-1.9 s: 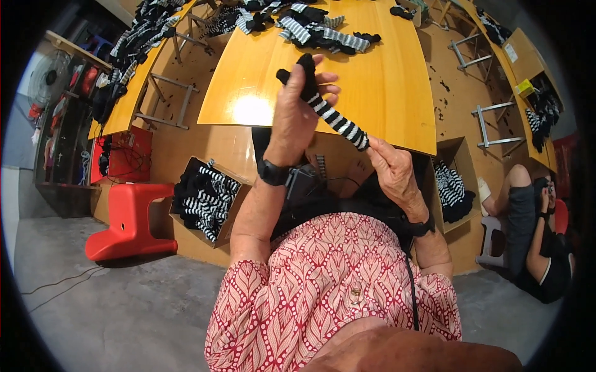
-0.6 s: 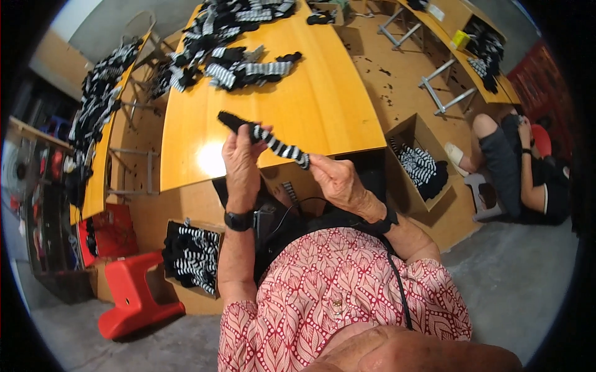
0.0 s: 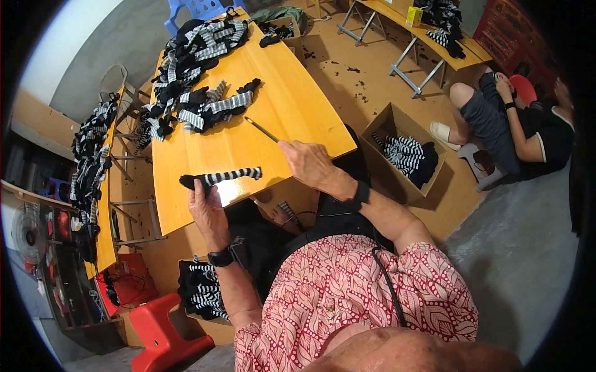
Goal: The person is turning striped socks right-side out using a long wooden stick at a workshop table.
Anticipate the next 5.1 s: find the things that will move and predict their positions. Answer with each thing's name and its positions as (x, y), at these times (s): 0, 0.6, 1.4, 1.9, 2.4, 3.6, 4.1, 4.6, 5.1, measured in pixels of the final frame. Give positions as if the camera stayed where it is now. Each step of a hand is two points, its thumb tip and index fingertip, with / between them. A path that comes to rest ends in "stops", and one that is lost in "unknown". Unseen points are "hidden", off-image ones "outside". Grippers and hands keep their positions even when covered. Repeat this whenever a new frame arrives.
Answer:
black-and-white striped sock: (220, 177) (249, 173) (247, 169) (239, 182) (234, 201) (252, 198) (261, 200) (248, 200) (232, 197)
long thin dark stick: (275, 139) (261, 141) (261, 141) (261, 141) (261, 141) (261, 141) (261, 141) (262, 144) (267, 162)
left hand: (196, 182)/(200, 180) (220, 179)/(223, 178) (222, 173)/(225, 172) (215, 182)/(217, 175) (211, 193)/(212, 186) (230, 190)/(238, 185) (252, 191)/(257, 184) (223, 189)/(237, 180) (212, 188)/(222, 178)
right hand: (290, 155)/(287, 146) (311, 319)/(294, 332) (497, 86)/(484, 70) (487, 285)/(487, 289) unknown

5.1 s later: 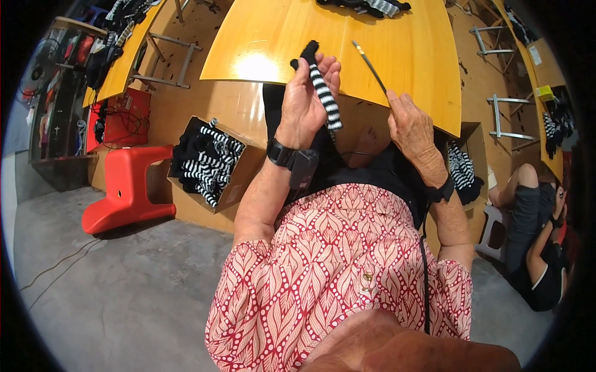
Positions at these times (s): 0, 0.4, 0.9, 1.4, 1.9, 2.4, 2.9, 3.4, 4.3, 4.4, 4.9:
black-and-white striped sock: (319, 84) (311, 72) (329, 75) (357, 74) (356, 82) (363, 76) (366, 80) (351, 79) (351, 108) (357, 112) (289, 113)
long thin dark stick: (378, 79) (381, 143) (371, 125) hidden hidden hidden hidden hidden (362, 32) stops
left hand: (302, 61)/(322, 59) (289, 52)/(307, 50) (316, 53)/(328, 49) (375, 76)/(380, 65) (332, 53)/(343, 48) (344, 53)/(350, 51) (346, 51)/(347, 59) (315, 41)/(325, 38) (361, 87)/(360, 88) (369, 98)/(366, 97) (282, 79)/(284, 71)
right hand: (395, 113)/(392, 92) (411, 177)/(402, 154) (396, 164)/(390, 141) (390, 129)/(391, 115) (398, 138)/(391, 113) (400, 130)/(395, 106) (400, 141)/(393, 110) (392, 134)/(384, 106) (367, 85)/(367, 78) (376, 91)/(380, 88) (506, 85)/(500, 74)

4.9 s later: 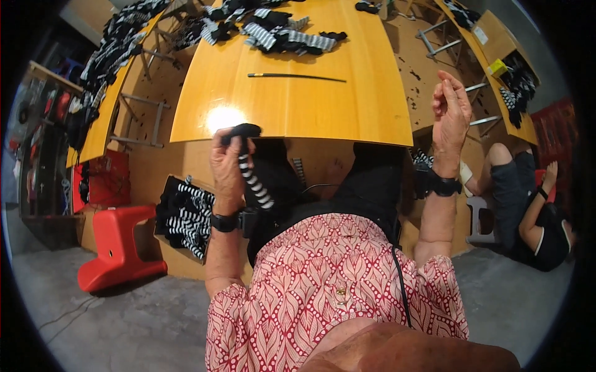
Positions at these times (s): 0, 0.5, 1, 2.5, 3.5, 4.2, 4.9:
black-and-white striped sock: (247, 166) (179, 204) (188, 211) hidden hidden hidden hidden
striped sock with black end: (315, 41) (315, 41) (305, 27) (313, 126) (344, 132) (331, 102) (348, 108)
left hand: (236, 137)/(236, 130) (166, 197)/(167, 195) (184, 213)/(168, 211) (286, 124)/(294, 121) (320, 118)/(322, 119) (320, 107)/(320, 105) (319, 130)/(318, 125)
right hand: (441, 81)/(434, 72) (340, 40)/(335, 30) (348, 31)/(341, 23) (321, 122)/(320, 125) (518, 140)/(519, 129) (336, 106)/(338, 109) (332, 131)/(334, 130)

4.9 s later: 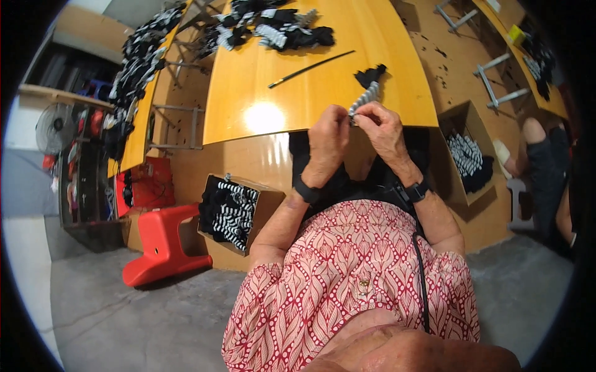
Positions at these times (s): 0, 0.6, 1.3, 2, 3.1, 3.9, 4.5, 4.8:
striped sock with black end: (369, 93) (378, 96) (318, 95) (322, 97) (348, 104) (342, 94) (342, 106) (355, 111)
left hand: (346, 118)/(344, 113) (361, 119)/(363, 112) (345, 109)/(345, 108) (347, 115)/(346, 110) (355, 105)/(355, 108) (353, 105)/(349, 105) (346, 114)/(346, 104) (354, 115)/(355, 112)
right hand: (358, 118)/(360, 117) (369, 121)/(376, 121) (358, 113)/(355, 104) (361, 115)/(358, 108) (369, 110)/(366, 113) (364, 109)/(365, 111) (358, 114)/(356, 113) (367, 113)/(364, 118)

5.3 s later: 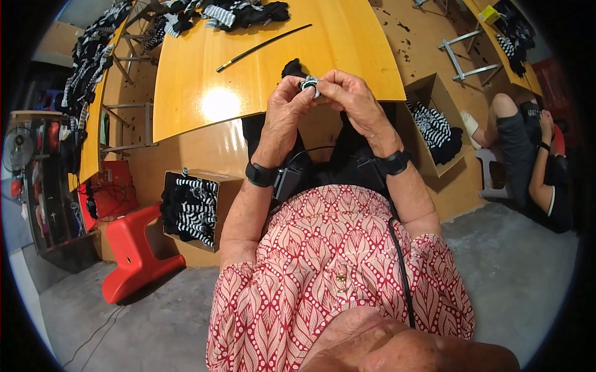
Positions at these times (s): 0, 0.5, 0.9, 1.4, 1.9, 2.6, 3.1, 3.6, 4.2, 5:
striped sock with black end: (305, 82) (307, 77) (311, 84) (308, 72) (318, 73) (313, 101) (316, 90) (310, 84) stops
left hand: (312, 88)/(310, 86) (313, 88)/(309, 88) (308, 91)/(305, 81) (314, 85)/(314, 82) (321, 89)/(319, 81) (312, 102)/(320, 100) (309, 87)/(310, 90) (298, 83)/(299, 84) (296, 84)/(297, 85) (303, 86)/(300, 86)
right hand: (321, 84)/(321, 90) (321, 86)/(325, 85) (324, 84)/(325, 83) (327, 81)/(326, 79) (328, 80)/(330, 78) (320, 91)/(319, 90) (326, 92)/(326, 91) (322, 83)/(324, 84) (319, 84)/(320, 85) (319, 83)/(320, 81)

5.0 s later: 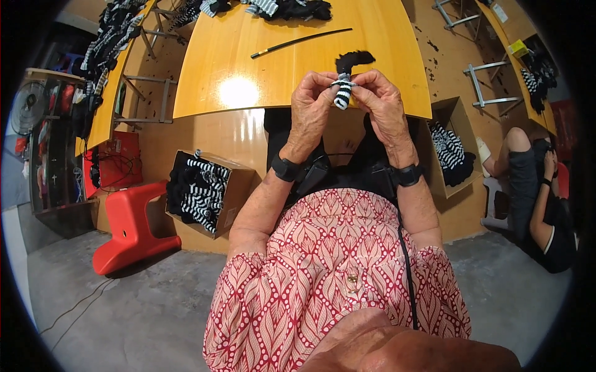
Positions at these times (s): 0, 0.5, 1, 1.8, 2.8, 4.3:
striped sock with black end: (344, 82) (351, 91) (348, 89) (351, 96) (370, 104) (343, 84)
left hand: (338, 86)/(335, 85) (341, 88)/(340, 85) (343, 81)/(340, 81) (348, 88)/(344, 85) (363, 94)/(363, 93) (329, 77)/(332, 77)
right hand: (354, 87)/(354, 84) (358, 80)/(359, 79) (362, 82)/(364, 80) (360, 83)/(361, 81) (374, 87)/(376, 85) (519, 126)/(532, 125)

